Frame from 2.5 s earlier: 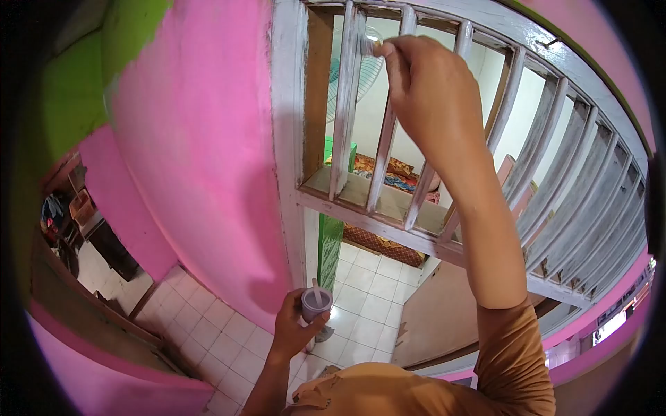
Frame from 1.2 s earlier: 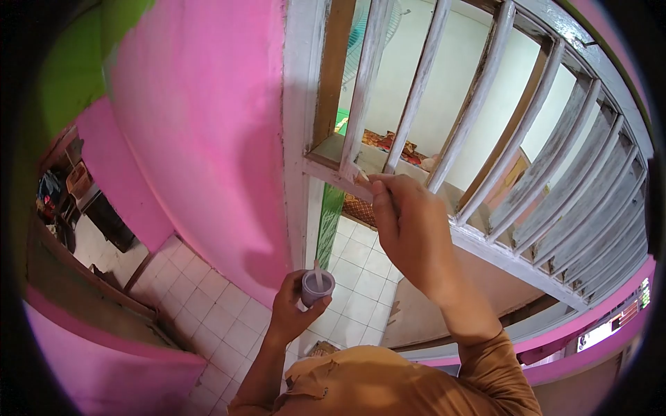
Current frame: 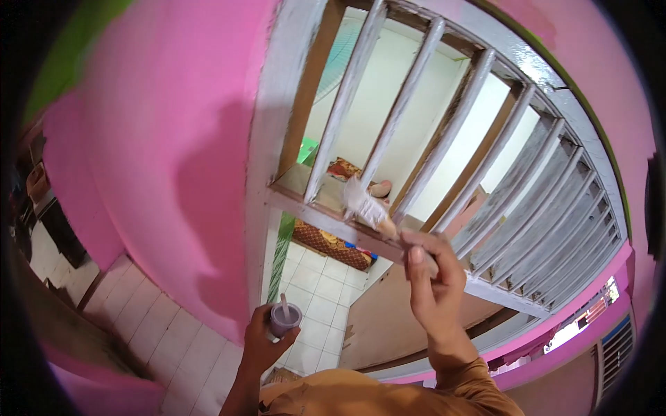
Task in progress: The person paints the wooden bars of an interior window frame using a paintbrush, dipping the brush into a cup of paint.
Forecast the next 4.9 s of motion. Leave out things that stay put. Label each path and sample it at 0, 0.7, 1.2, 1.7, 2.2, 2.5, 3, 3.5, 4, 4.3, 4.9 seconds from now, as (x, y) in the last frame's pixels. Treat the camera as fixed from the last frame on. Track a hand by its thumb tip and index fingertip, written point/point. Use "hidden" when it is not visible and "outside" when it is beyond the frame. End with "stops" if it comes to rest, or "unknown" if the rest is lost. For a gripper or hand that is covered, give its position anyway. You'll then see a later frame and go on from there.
wooden-handled paintbrush: (387, 227) (393, 299) (403, 309) (419, 304) (418, 303) (403, 305) (391, 301) (396, 301) (397, 301) (401, 304) (452, 299)
small paint cup with stir stick: (284, 318) (322, 323) (339, 316) (350, 307) (359, 306) (358, 308) (356, 306) (359, 303) (356, 305) (357, 301) (396, 296)
left hand: (297, 331)/(276, 307) (330, 336)/(315, 311) (348, 328)/(334, 304) (356, 321)/(343, 293) (365, 322)/(354, 290) (363, 323)/(355, 292) (359, 323)/(353, 291) (365, 318)/(357, 288) (360, 321)/(354, 290) (364, 317)/(353, 288) (402, 314)/(390, 279)
right hand: (410, 252)/(408, 236) (407, 318)/(410, 303) (414, 323)/(417, 315) (436, 318)/(432, 312) (435, 307)/(436, 303) (411, 308)/(415, 305) (396, 301)/(396, 301) (408, 293)/(406, 300) (416, 292)/(410, 300) (415, 309)/(412, 308) (460, 319)/(470, 303)

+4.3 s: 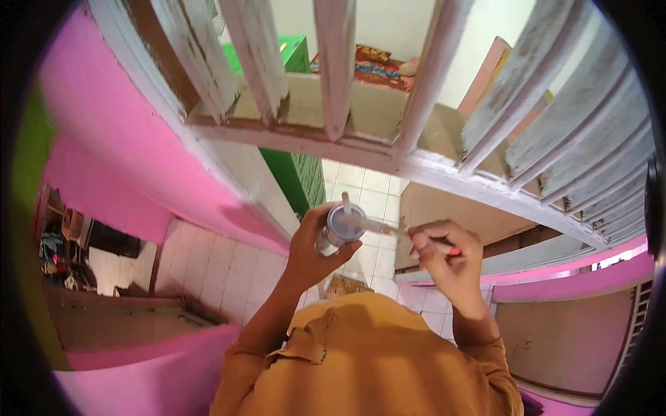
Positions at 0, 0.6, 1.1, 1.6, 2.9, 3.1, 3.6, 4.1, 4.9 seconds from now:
wooden-handled paintbrush: (395, 232) (459, 248) (521, 170) (560, 117) (610, 85) (582, 123) (583, 94) hidden hidden
small paint cup with stir stick: (344, 224) (379, 224) (367, 228) (349, 231) (351, 230) (350, 235) stops
left hand: (357, 244)/(337, 206) (390, 252)/(369, 196) (378, 252)/(357, 202) (361, 252)/(342, 212) (360, 250)/(344, 214) (360, 254)/(345, 218) (362, 259)/(348, 224) (360, 258)/(346, 225) (357, 254)/(343, 222)
right hand: (416, 241)/(414, 237) (475, 278)/(491, 262) (529, 218)/(553, 197) (565, 181)/(587, 145) (610, 164)/(626, 123) (589, 207)/(601, 150) (597, 192)/(603, 119) unknown

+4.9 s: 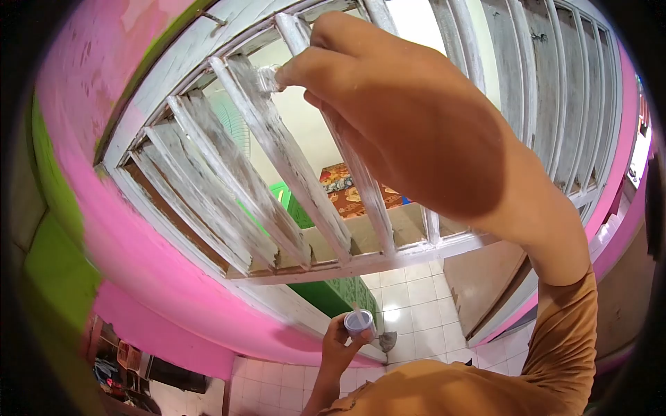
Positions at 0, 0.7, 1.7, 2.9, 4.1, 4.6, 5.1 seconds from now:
wooden-handled paintbrush: (273, 79) (282, 104) (345, 180) (425, 232) (423, 185) (420, 173) (422, 166)
small paint cup with stir stick: (359, 323) (355, 325) (358, 329) (366, 324) (381, 322) (386, 321) (391, 320)
left hand: (368, 334)/(351, 315) (365, 334)/(349, 316) (368, 340)/(353, 321) (376, 332)/(362, 316) (391, 331)/(375, 313) unknown
right hand: (332, 97)/(293, 77) (356, 129)/(319, 110) (400, 211)/(362, 180) (459, 271)/(448, 235) (452, 211)/(437, 186) (450, 194)/(438, 179) (458, 201)/(449, 170)

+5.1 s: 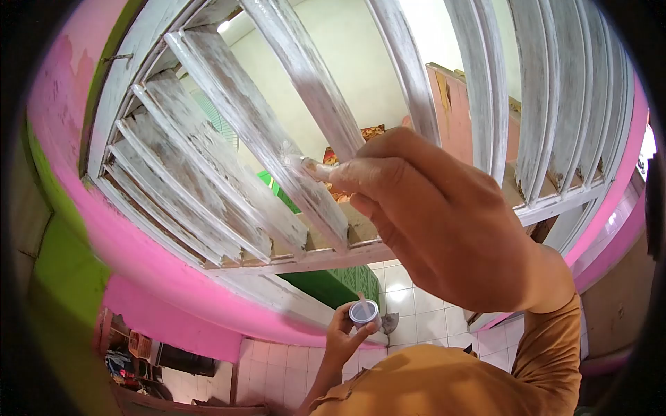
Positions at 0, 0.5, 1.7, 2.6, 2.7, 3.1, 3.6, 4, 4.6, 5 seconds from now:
wooden-handled paintbrush: (314, 170) (349, 229) (221, 79) (202, 16) (215, 28) (202, 32) (166, 34) (191, 61) (263, 161) (364, 232)
right hand: (378, 209)/(345, 174) (392, 254)/(366, 233) (279, 62)/(254, 48) (286, 41)/(265, 7) (286, 36)/(263, 8) (292, 41)/(270, 13) (247, 36)/(216, 14) (260, 72)/(219, 54) (321, 210)/(265, 186) (398, 311)/(407, 282)

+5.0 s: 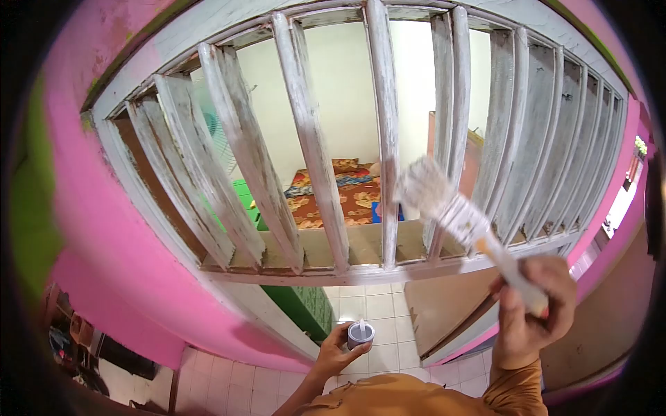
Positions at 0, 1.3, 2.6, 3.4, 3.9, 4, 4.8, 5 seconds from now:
wooden-handled paintbrush: (483, 239) (300, 175) (276, 107) (311, 232) (317, 219) (322, 244) (318, 249) (322, 253)
small paint cup with stir stick: (360, 335) (334, 345) stops
left hand: (367, 346)/(357, 326) (343, 355)/(328, 335) stops
right hand: (496, 297)/(530, 262) (322, 191)/(322, 170) (296, 121)/(297, 97) (329, 246)/(324, 229) (337, 246)/(335, 223) (335, 262)/(332, 243) (336, 277)/(333, 252) (341, 278)/(335, 256)

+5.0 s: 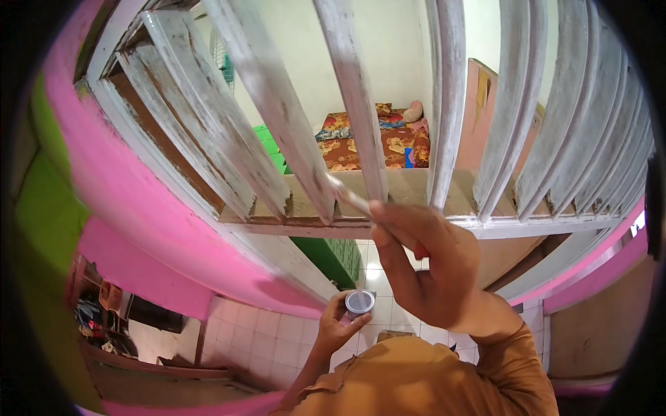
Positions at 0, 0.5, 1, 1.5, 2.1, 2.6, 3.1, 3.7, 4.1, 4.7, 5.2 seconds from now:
wooden-handled paintbrush: (359, 204) (328, 126) (296, 74) (247, 18) (140, 152) (142, 61) (221, 179) (249, 272) (308, 292) (319, 305) (305, 309)
small paint cup with stir stick: (359, 304) (358, 306) (351, 306) (351, 304) (347, 308) (340, 313) (342, 310) (320, 311) (300, 307) (313, 307) (312, 312)
left hand: (369, 316)/(356, 293) (368, 318)/(355, 295) (362, 319)/(346, 296) (362, 317)/(348, 294) (359, 320)/(344, 298) (350, 324)/(335, 302) (352, 322)/(337, 301) (331, 320)/(311, 301) (315, 316)/(287, 300) (326, 318)/(301, 297) (326, 323)/(302, 299)
right hand: (381, 236)/(375, 208) (347, 151)/(339, 108) (339, 97)/(339, 63) (297, 22)/outside (194, 217)/(159, 157) (156, 75)/(160, 52) (251, 195)/(231, 167) (272, 283)/(253, 266) (328, 292)/(327, 279) (335, 299)/(328, 293) (311, 312)/(308, 306)

